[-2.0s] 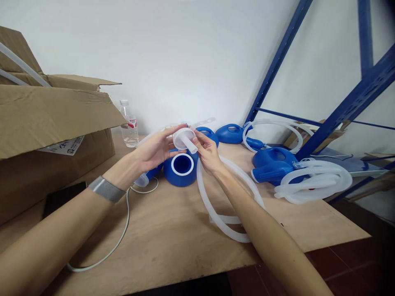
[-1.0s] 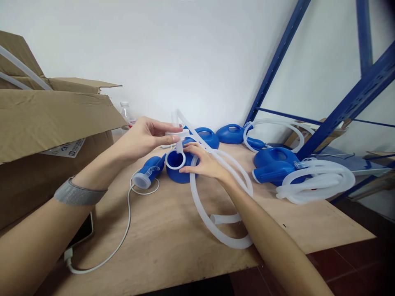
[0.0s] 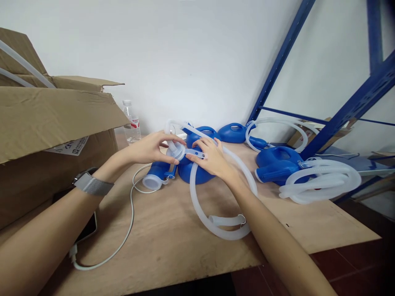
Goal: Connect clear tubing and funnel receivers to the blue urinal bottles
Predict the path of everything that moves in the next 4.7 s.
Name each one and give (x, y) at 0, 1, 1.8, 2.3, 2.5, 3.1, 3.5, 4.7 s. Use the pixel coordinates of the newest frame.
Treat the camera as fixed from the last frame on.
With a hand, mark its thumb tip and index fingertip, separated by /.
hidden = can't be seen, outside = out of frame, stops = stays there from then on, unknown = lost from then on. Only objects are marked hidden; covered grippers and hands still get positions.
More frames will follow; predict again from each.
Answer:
blue urinal bottle: (197, 168) (204, 171) stops
translucent white bottle cap: (176, 150) (171, 149) (177, 145) (176, 143) (180, 139) (178, 146) (178, 148) (183, 143)
clear corrugated tubing: (222, 195) (222, 202) (224, 202) stops
left hand: (181, 162)/(186, 145) (182, 153)/(174, 145) (187, 145)/(179, 147) (184, 146)/(179, 135) (186, 143)/(179, 139) (191, 148)/(189, 150) (187, 150)/(188, 149) (186, 147)/(188, 146)
right hand: (184, 155)/(192, 149) (183, 152)/(191, 152) (184, 152)/(191, 151) (186, 150)/(190, 150) (195, 144)/(190, 148) (190, 149)/(191, 148) (190, 154)/(191, 150) (190, 155)/(191, 149)

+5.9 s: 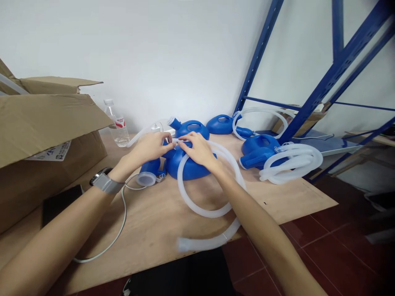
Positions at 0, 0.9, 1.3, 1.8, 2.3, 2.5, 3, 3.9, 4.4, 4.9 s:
blue urinal bottle: (190, 162) (189, 161) (191, 156) (199, 149) stops
translucent white bottle cap: (168, 142) (165, 142) (171, 139) (177, 136) stops
clear corrugated tubing: (210, 187) (201, 222) (206, 204) (214, 180) (221, 162) (222, 164) (226, 169) (225, 172) stops
blue funnel receiver with handle: (150, 170) (150, 170) (150, 170) (146, 165) (140, 157) (128, 147) (124, 158) (131, 159) (136, 162) (135, 164)
left hand: (175, 143)/(170, 144) (175, 140)/(173, 139) (178, 137)/(176, 133) (155, 156)/(145, 150) (135, 149)/(133, 140) (118, 141)/(123, 134) (116, 140)/(118, 139) (121, 142)/(121, 147) (123, 146)/(121, 152) (126, 148)/(124, 153)
right hand: (180, 140)/(179, 139) (241, 250)/(233, 245) unknown

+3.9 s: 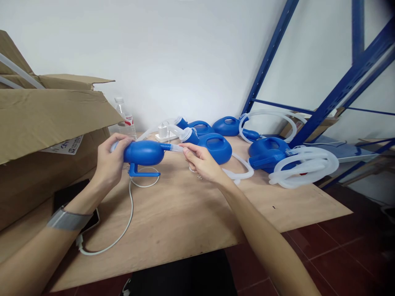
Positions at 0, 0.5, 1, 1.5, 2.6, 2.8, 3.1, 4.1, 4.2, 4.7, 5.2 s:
clear corrugated tubing: (235, 173) (234, 173) (234, 173) (217, 160) (219, 163) (220, 164) (220, 165) (223, 164) (223, 164) (224, 164) (225, 166)
blue funnel receiver with handle: (144, 154) (147, 157) (148, 159) (143, 158) (149, 165) (150, 166) (149, 167) (154, 170) (154, 170) (155, 173) (157, 176)
left hand: (131, 137)/(131, 143) (133, 142)/(130, 148) (136, 144)/(134, 148) (133, 143)/(132, 149) (143, 148)/(142, 153) (143, 149)/(142, 153) (144, 149)/(143, 154) (143, 154)/(145, 159) (143, 154)/(145, 159) (143, 161)/(144, 163) (148, 164)/(148, 164)

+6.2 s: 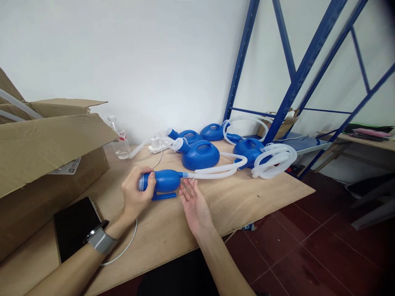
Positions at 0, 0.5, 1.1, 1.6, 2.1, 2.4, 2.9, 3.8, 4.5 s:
clear corrugated tubing: (217, 170) (218, 171) (217, 170) (218, 171) (219, 175) (220, 174) (220, 173) (227, 168) (224, 173)
blue funnel receiver with handle: (164, 181) (164, 181) (163, 180) (165, 182) (167, 186) (167, 185) (165, 182) (155, 167) (138, 169)
left hand: (152, 173)/(153, 173) (152, 173)/(153, 174) (150, 171)/(151, 172) (152, 172)/(153, 173) (154, 176)/(156, 176) (154, 177)/(156, 176) (151, 174)/(153, 173) (171, 181)/(168, 178) (174, 177)/(173, 178)
right hand: (196, 180)/(188, 178) (200, 176)/(184, 178) (192, 176)/(186, 179) (194, 178)/(190, 188) (192, 181)/(186, 190) (190, 181)/(184, 189) (194, 183)/(191, 185) (191, 154)/(192, 168) (174, 171)/(176, 183)

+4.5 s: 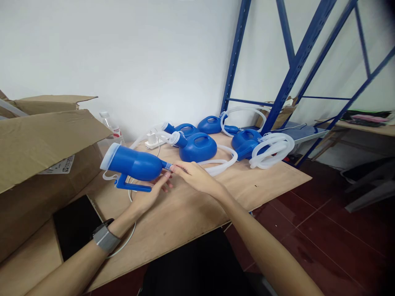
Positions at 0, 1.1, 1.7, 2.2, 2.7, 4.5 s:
clear corrugated tubing: (221, 164) (219, 165) (217, 164) (219, 165) (231, 156) (226, 145)
blue funnel receiver with handle: (134, 164) (132, 160) (132, 155) (136, 155) (166, 165) (182, 152)
left hand: (171, 171)/(171, 172) (170, 170)/(167, 170) (164, 166)/(162, 167) (165, 164)/(165, 166) (167, 167)/(149, 156) (119, 197)/(102, 188)
right hand: (170, 165)/(173, 177) (166, 162)/(168, 177) (162, 162)/(163, 173) (165, 162)/(164, 172) (191, 163)/(195, 162) (186, 168)/(181, 160)

